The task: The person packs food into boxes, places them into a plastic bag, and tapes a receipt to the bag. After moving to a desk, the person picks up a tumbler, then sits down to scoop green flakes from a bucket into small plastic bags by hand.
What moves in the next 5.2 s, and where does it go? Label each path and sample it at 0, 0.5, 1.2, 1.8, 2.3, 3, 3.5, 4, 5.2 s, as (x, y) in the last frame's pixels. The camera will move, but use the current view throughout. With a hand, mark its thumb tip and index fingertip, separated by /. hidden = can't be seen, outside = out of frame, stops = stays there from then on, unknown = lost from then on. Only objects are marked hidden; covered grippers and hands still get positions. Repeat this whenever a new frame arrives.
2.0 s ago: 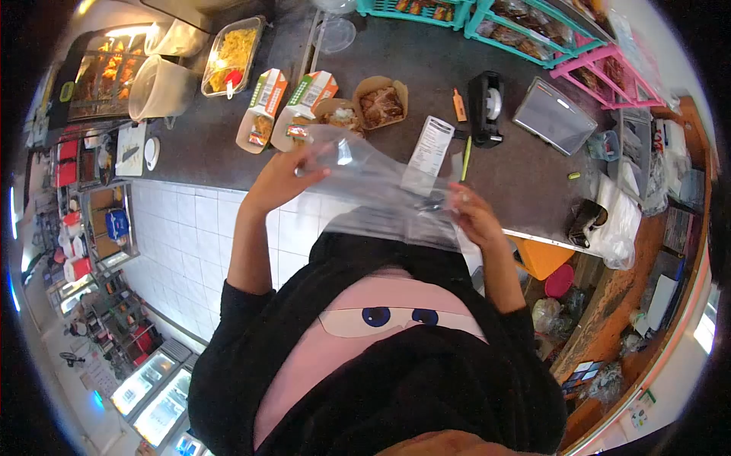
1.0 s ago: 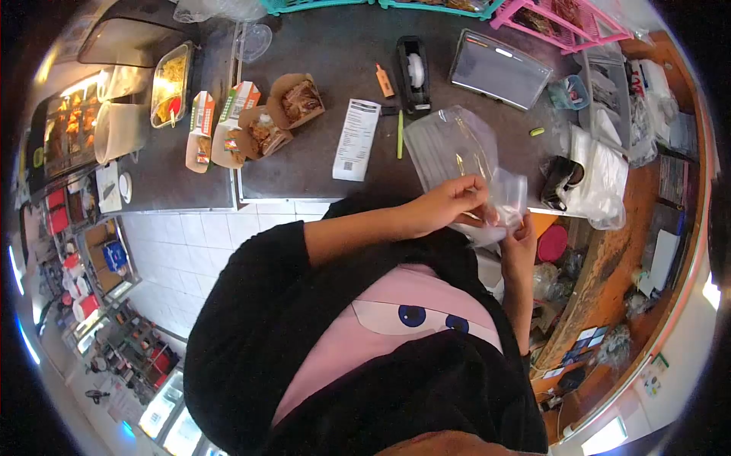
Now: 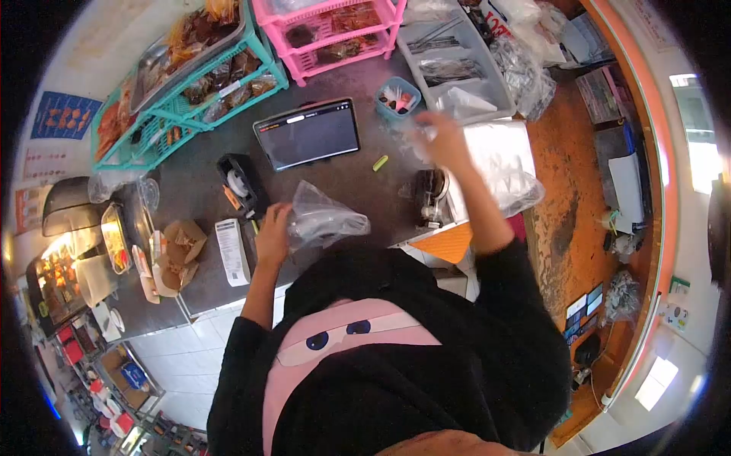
clear plastic carrier bag: (322, 219) (335, 225) (312, 229) (319, 216) (323, 228) (318, 210) (314, 194) (346, 202) (343, 238)
thin clear plastic bag: (411, 139) (465, 92) (476, 92) (466, 98) (476, 94) (492, 91) (469, 97) stops
left hand: (286, 229)/(289, 208) (300, 232)/(308, 212) (315, 243)/(311, 230) (292, 212)/(285, 206) (318, 230)/(301, 209) (291, 211)/(284, 213) (281, 212)/(285, 198) (328, 262)/(332, 236) (295, 266)/(307, 253)
right hand: (411, 136)/(418, 121) (483, 92)/(484, 89) (492, 77)/(493, 84) (476, 96)/(484, 92) (486, 88)/(490, 90) (506, 78)/(510, 79) (315, 200)/(316, 194) (328, 214)/(321, 201) (350, 261)/(340, 256)

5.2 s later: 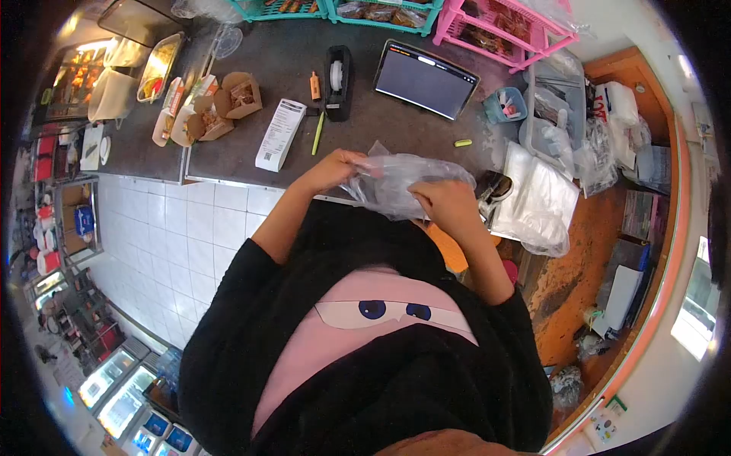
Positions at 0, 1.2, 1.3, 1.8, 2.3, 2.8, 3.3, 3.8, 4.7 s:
clear plastic carrier bag: (400, 182) (418, 150) (416, 158) (422, 162) (438, 160) (431, 156) stops
brown kraft food box: (239, 95) (239, 95) (239, 95) (239, 95) (239, 95) (239, 95) (238, 96) (261, 83) (269, 94)
left hand: (354, 175)/(374, 171) (375, 137)/(384, 138) (382, 142)/(392, 141) (429, 147)/(425, 139) (413, 126)/(411, 127) (263, 123)/(248, 116) (232, 80)/(232, 70) (241, 107)/(248, 81) (254, 88)/(250, 78)
right hand: (419, 198)/(411, 188) (470, 143)/(469, 135) (468, 141)/(467, 135) (455, 170)/(467, 168) (502, 162)/(502, 154) (459, 133)/(475, 108) (236, 122)/(238, 96) (264, 106)/(260, 86) (265, 102)/(268, 94)

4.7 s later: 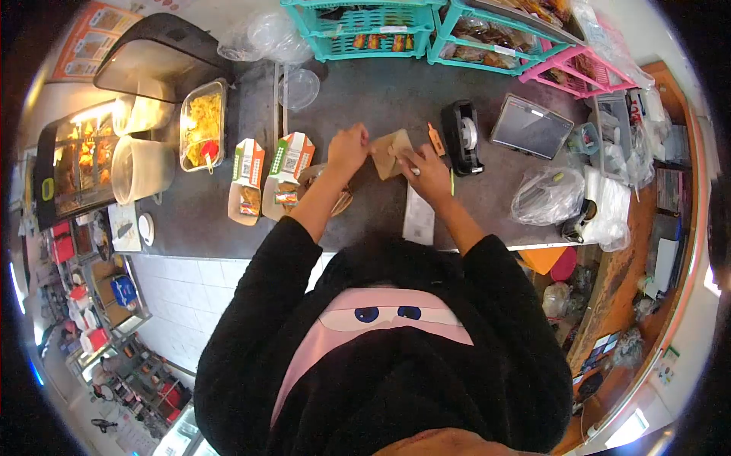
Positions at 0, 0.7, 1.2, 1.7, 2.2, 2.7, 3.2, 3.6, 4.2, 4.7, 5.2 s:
left hand: (373, 149)/(364, 137) (386, 159)/(383, 154) (388, 162)/(386, 158) (388, 160)/(382, 157) (385, 160)/(381, 157) (384, 163)/(382, 154) (383, 165)/(387, 150) (383, 167)/(381, 140) (383, 169)/(391, 149) (383, 157)/(378, 152) (382, 160)/(380, 147)
right hand: (402, 169)/(402, 158) (399, 161)/(401, 156) (396, 158)/(400, 154) (394, 150)/(400, 149) (399, 155)/(405, 154) (393, 154)/(400, 156) (396, 155)/(402, 152) (398, 160)/(403, 142) (400, 158)/(403, 146) (396, 160)/(400, 155) (392, 154)/(398, 150)

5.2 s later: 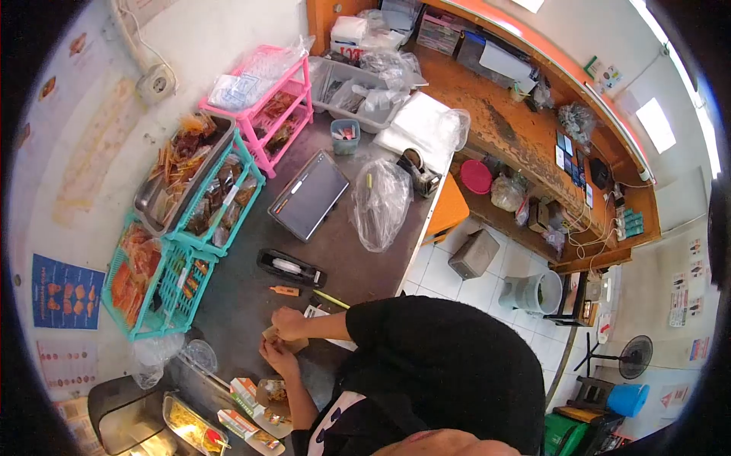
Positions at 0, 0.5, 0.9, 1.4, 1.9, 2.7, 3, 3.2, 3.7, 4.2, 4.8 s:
brown kraft food box: (282, 337) (271, 323) (263, 301) stops
brown kraft food box: (274, 398) (274, 398) (276, 393) (277, 376) (276, 371) (294, 369) stops
left hand: (279, 341)/(269, 335) (252, 382)/(238, 383) (283, 412)/(275, 409) (290, 385)/(268, 382) (282, 376)/(266, 377) (302, 377)/(292, 377) (297, 378)/(291, 376) (294, 378)/(291, 377) (294, 377)/(291, 376) (294, 375)/(291, 374) (297, 370)/(293, 370)
right hand: (277, 332)/(278, 324) (287, 343)/(260, 332) (291, 389)/(292, 383) (303, 373)/(281, 361) (284, 364)/(257, 351) (295, 362)/(291, 355) (301, 364)/(301, 356) (301, 364)/(301, 358) (302, 365)/(301, 359) (301, 363)/(301, 357) (293, 360)/(293, 355)

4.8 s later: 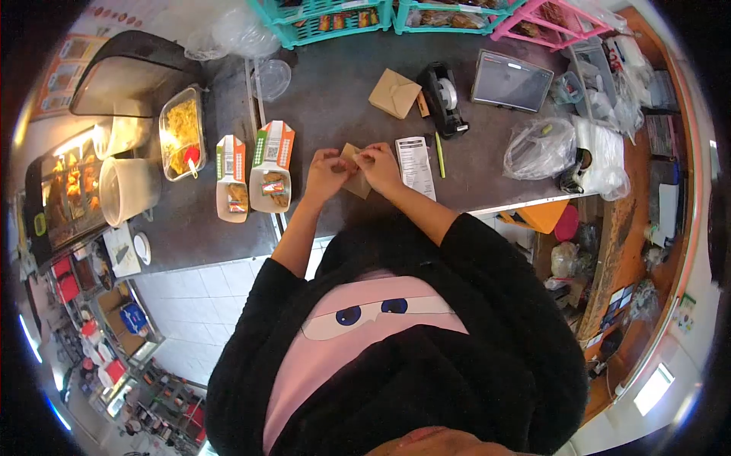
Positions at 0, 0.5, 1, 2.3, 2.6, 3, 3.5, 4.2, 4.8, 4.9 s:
brown kraft food box: (355, 170) (357, 169) (357, 168) (345, 98) stops
white, green and orange clamshell box: (271, 166) (271, 166) (271, 166) (336, 165) (342, 173) (329, 171) (339, 171) (350, 153) (366, 139) (363, 138)
left hand: (350, 171)/(346, 167) (353, 170)/(348, 166) (352, 165)/(346, 160) (294, 159)/(314, 158) (325, 180)/(317, 182) (319, 190)/(307, 167) (342, 184)/(317, 154) (348, 153)/(335, 150) (354, 140)/(368, 142) (342, 138)/(363, 139)
right hand: (357, 160)/(361, 156) (361, 159)/(363, 158) (356, 164)/(360, 151) (358, 150)/(334, 142) (365, 196)/(356, 179) (342, 191)/(325, 166) (341, 185)/(334, 160) (463, 139)/(457, 149) (377, 149)/(394, 144) (370, 152)/(393, 149)

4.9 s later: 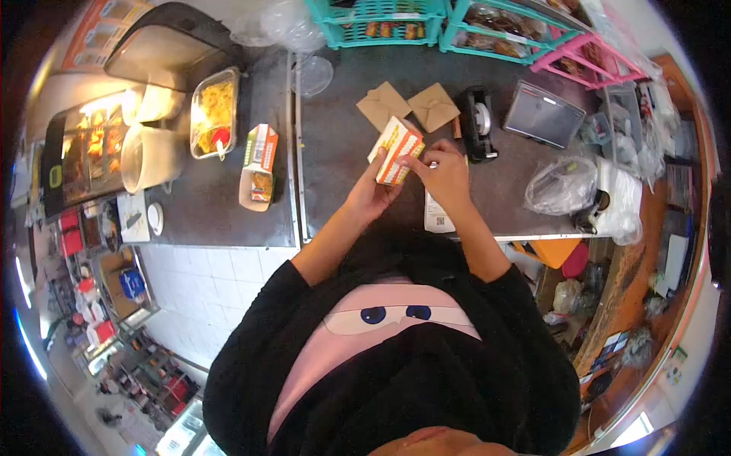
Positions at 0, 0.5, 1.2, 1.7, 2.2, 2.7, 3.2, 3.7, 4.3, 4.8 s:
white, green and orange clamshell box: (396, 150) (378, 176) (434, 115) stops
white, green and orange clamshell box: (258, 168) (258, 168) (343, 172) (367, 176) (362, 179) (368, 180) (380, 180) (389, 190) (436, 179) (519, 207)
left hand: (377, 148)/(397, 152) (374, 173)/(360, 161) (333, 159)/(325, 153) (334, 169)/(348, 172) (339, 197)/(338, 172) (353, 194)/(342, 174) (370, 195)/(357, 168) (389, 204)/(384, 161) (418, 164)/(427, 169) (511, 199)/(506, 194)
right hand: (402, 166)/(425, 167) (390, 201)/(355, 165) (361, 162)/(373, 133) (403, 178)/(383, 168) (372, 202)/(361, 174) (367, 207)/(357, 186) (454, 157)/(470, 146) (491, 159)/(482, 167) (451, 191)/(458, 192) (544, 197)/(554, 188)

